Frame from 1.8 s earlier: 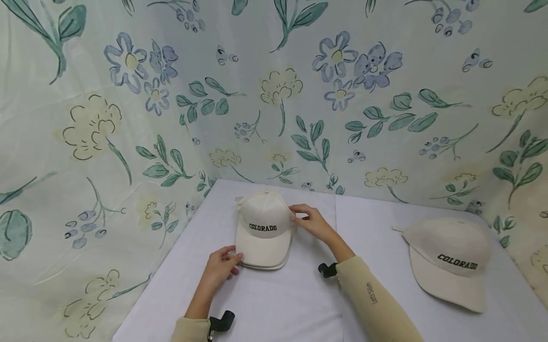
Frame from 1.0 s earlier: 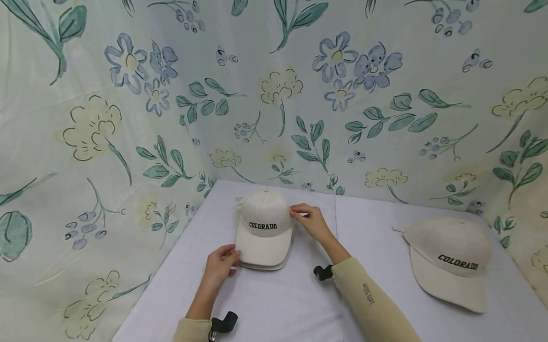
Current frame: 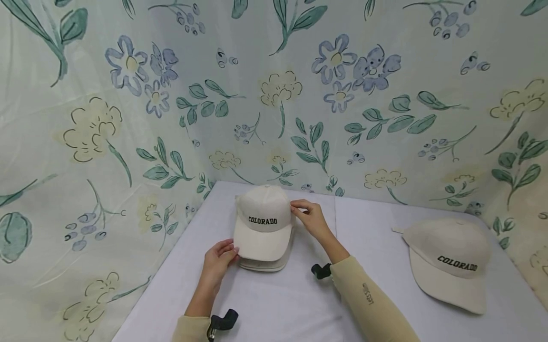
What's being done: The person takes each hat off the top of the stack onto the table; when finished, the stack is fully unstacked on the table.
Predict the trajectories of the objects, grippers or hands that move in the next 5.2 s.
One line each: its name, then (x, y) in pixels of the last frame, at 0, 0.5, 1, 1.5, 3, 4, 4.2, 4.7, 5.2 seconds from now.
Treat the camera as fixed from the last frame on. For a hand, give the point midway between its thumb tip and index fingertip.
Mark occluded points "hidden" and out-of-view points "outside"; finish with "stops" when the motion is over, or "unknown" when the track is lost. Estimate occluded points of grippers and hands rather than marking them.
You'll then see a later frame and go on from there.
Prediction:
cream COLORADO baseball cap: (263, 222) (262, 219) (265, 215) (270, 213) (299, 211) (319, 216) (322, 217) (333, 220) (344, 224)
left hand: (240, 246) (238, 241) (240, 238) (246, 235) (272, 233) (292, 237) (296, 239) (307, 242) (317, 244)
right hand: (294, 206) (294, 202) (297, 199) (304, 197) (336, 197) (357, 202) (362, 204) (374, 208) (386, 212)

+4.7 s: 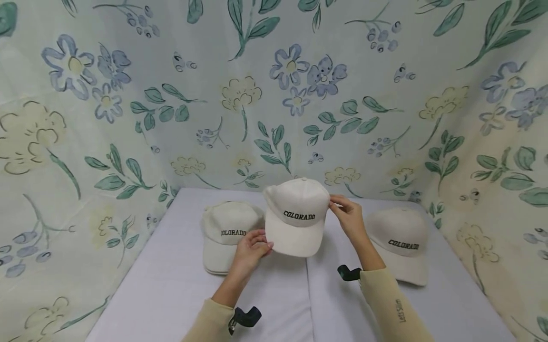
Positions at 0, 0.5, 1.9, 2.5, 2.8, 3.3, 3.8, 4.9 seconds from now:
cream COLORADO baseball cap: (297, 217) (308, 219) (331, 224) (338, 226) (340, 228) (341, 230) stops
left hand: (274, 240) (284, 241) (309, 245) (315, 248) (318, 250) stops
right hand: (332, 202) (343, 205) (366, 211) (372, 214) (374, 215) (375, 218) (374, 219) (374, 224)

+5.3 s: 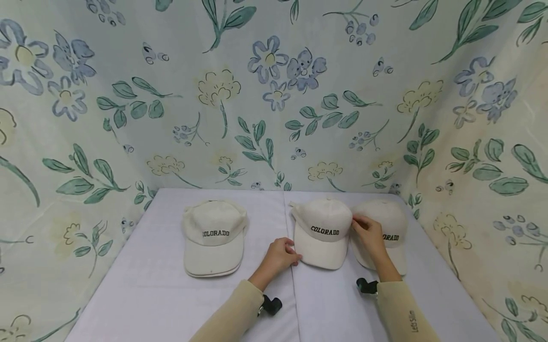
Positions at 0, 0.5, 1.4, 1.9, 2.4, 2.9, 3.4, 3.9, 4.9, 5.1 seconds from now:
left hand: (302, 252) (302, 251) (254, 244) (223, 255) (204, 259) (191, 267) stops
right hand: (357, 220) (358, 213) (340, 195) (312, 196) (290, 199) (272, 202) (256, 203) (248, 209) (240, 217) (238, 218)

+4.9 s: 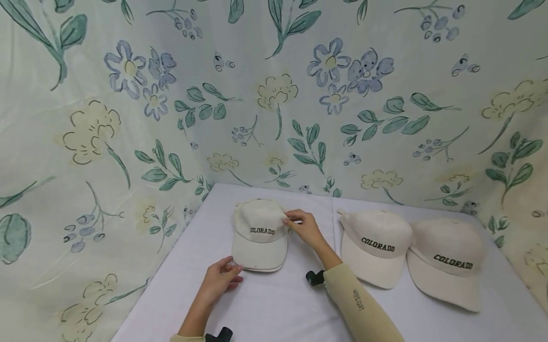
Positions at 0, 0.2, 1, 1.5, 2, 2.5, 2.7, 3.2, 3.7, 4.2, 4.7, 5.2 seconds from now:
creased off-white COLORADO baseball cap: (261, 234) (260, 233) (258, 233) (259, 231) (258, 229) (257, 226) (257, 224) (257, 220) (257, 215) (264, 210) (280, 209) (292, 210)
left hand: (239, 263) (237, 262) (234, 258) (234, 257) (232, 256) (232, 247) (232, 245) (233, 242) (233, 237) (240, 231) (256, 229) (268, 230)
right hand: (287, 219) (286, 219) (286, 219) (285, 217) (286, 216) (286, 213) (286, 209) (287, 205) (289, 200) (299, 194) (316, 194) (330, 197)

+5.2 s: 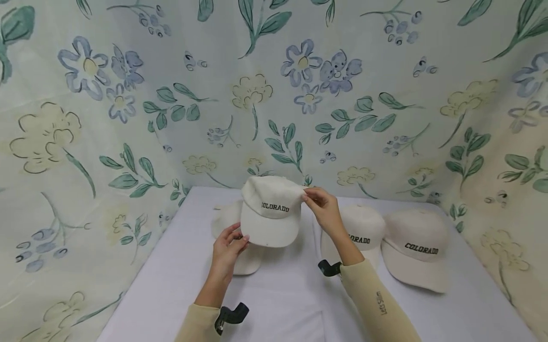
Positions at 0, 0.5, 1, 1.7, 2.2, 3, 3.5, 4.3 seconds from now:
creased off-white COLORADO baseball cap: (271, 210) (281, 211) (290, 214) (293, 221) (292, 226) (291, 231) (294, 232) (297, 234)
left hand: (248, 231) (258, 231) (265, 234) (270, 240) (269, 245) (268, 250) (271, 250) (275, 252)
right hand: (308, 195) (318, 197) (327, 201) (329, 207) (326, 212) (323, 218) (326, 219) (328, 221)

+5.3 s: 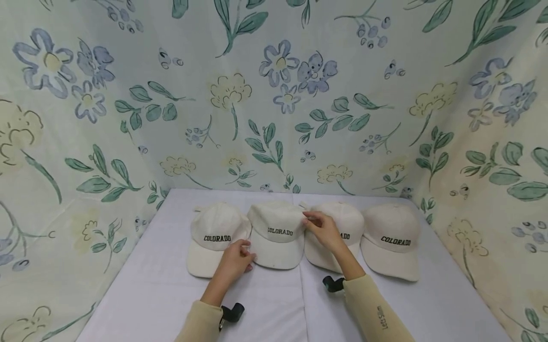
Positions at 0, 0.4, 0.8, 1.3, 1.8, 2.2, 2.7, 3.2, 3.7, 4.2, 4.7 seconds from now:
cream COLORADO baseball cap: (217, 238) (217, 238) (217, 238) (217, 238) (217, 238) (217, 238) (217, 238) (217, 238) (215, 238) (211, 239) (206, 233)
left hand: (257, 252) (253, 248) (241, 245) (220, 246) (194, 258) (186, 264) (186, 265) (187, 265) (190, 268) (185, 268) (181, 263)
right hand: (308, 218) (311, 213) (305, 204) (287, 201) (265, 205) (251, 208) (248, 212) (243, 219) (244, 221) (241, 220) (238, 212)

